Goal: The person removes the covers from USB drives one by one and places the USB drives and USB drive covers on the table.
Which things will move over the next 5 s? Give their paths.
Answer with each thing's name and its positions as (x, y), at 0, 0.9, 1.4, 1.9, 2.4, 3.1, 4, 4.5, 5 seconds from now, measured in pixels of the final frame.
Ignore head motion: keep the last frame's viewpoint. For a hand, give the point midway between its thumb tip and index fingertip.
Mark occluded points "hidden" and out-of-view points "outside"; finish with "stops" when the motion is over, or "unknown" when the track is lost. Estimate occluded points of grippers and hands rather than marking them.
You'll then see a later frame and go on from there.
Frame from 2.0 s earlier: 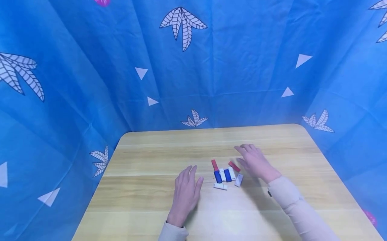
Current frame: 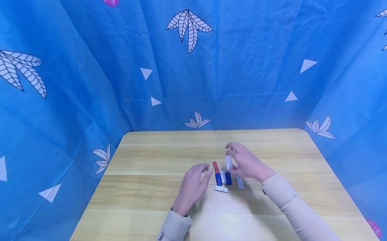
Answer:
white USB drive: (229, 163) (222, 170) (221, 167) (219, 169) (228, 171) (252, 141) (259, 153) stops
white USB cap: (229, 157) (218, 162) (217, 160) (215, 163) (203, 155) (189, 145) (191, 149) stops
left hand: (209, 168) (220, 165) stops
right hand: (226, 165) (217, 171) (217, 175) (219, 178) (231, 181) (250, 145) (258, 154) stops

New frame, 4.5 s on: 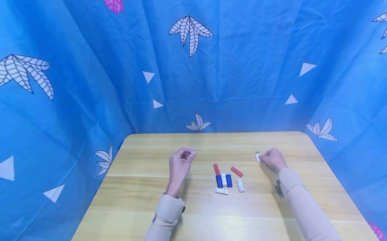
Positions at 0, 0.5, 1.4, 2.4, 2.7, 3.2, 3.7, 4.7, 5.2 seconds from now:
left hand: (192, 153) (192, 153) (193, 147) (195, 151) (195, 154) (195, 156) (193, 153) (184, 160) (184, 168)
right hand: (259, 160) (261, 158) (259, 144) (257, 151) (257, 154) (259, 156) (259, 154) (255, 150) (250, 151)

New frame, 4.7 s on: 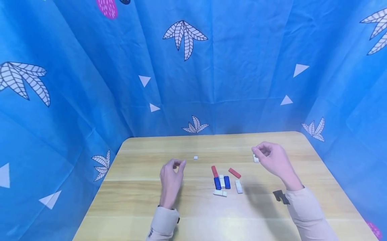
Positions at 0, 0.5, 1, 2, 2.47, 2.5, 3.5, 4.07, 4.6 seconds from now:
red USB drive: (235, 173) (235, 173) (235, 173) (233, 171) (233, 172) (233, 172) (238, 158) (232, 153) (225, 154)
red USB cap: (230, 169) (230, 169) (230, 169) (230, 169) (230, 170) (230, 170) (234, 154) (228, 150) (222, 151)
left hand: (181, 162) (182, 170) (183, 172) (185, 174) (185, 174) (185, 174) (194, 169) (197, 165) (208, 160)
right hand: (251, 151) (246, 152) (240, 156) (232, 172) (232, 177) (232, 177) (237, 161) (230, 157) (224, 158)

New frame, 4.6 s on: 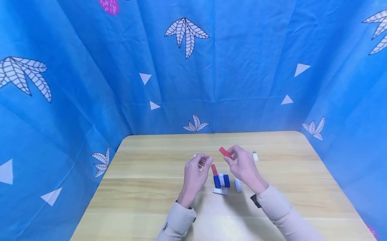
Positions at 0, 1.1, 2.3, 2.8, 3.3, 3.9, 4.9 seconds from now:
red USB drive: (226, 153) (219, 162) (222, 169) (223, 171) (250, 167) (252, 144) (249, 157)
red USB cap: (222, 149) (215, 160) (218, 166) (219, 167) (172, 145) (186, 156) (190, 160)
left hand: (209, 159) (217, 162) (219, 167) (220, 168) (172, 145) (186, 157) (190, 161)
right hand: (224, 157) (216, 167) (220, 175) (221, 176) (244, 170) (251, 146) (249, 161)

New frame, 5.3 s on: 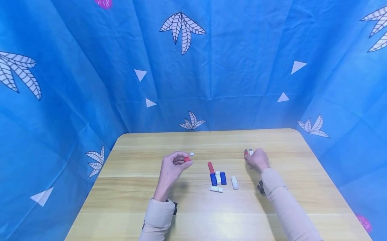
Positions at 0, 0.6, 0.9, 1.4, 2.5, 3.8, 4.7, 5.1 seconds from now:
red USB cap: (187, 159) (187, 153) (191, 150) (196, 147) (197, 153) stops
left hand: (188, 160) (187, 154) (190, 151) (194, 148) (195, 157) (183, 148) (175, 168) (176, 170)
right hand: (245, 160) (247, 157) (247, 154) (246, 153) (241, 163) (241, 163) (231, 170) (230, 179)

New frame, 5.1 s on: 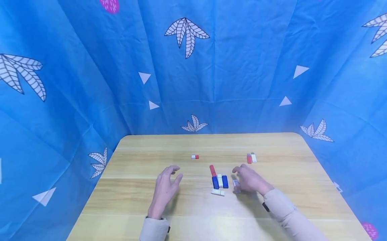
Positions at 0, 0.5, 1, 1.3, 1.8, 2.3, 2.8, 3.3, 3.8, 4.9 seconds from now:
white USB drive: (236, 186) (236, 186) (236, 182) (235, 175) (231, 169) (226, 166) (222, 167) (224, 169) (232, 173) (250, 149)
white USB cap: hidden hidden hidden hidden hidden hidden hidden (216, 168) (210, 166) (193, 158)
left hand: (178, 172) (179, 173) (182, 172) (186, 170) (199, 165) (214, 165) (222, 173) (219, 173) (211, 168) (195, 159)
right hand: (231, 182) (233, 189) (233, 183) (232, 176) (227, 170) (222, 168) (218, 170) (220, 172) (230, 177) (249, 155)

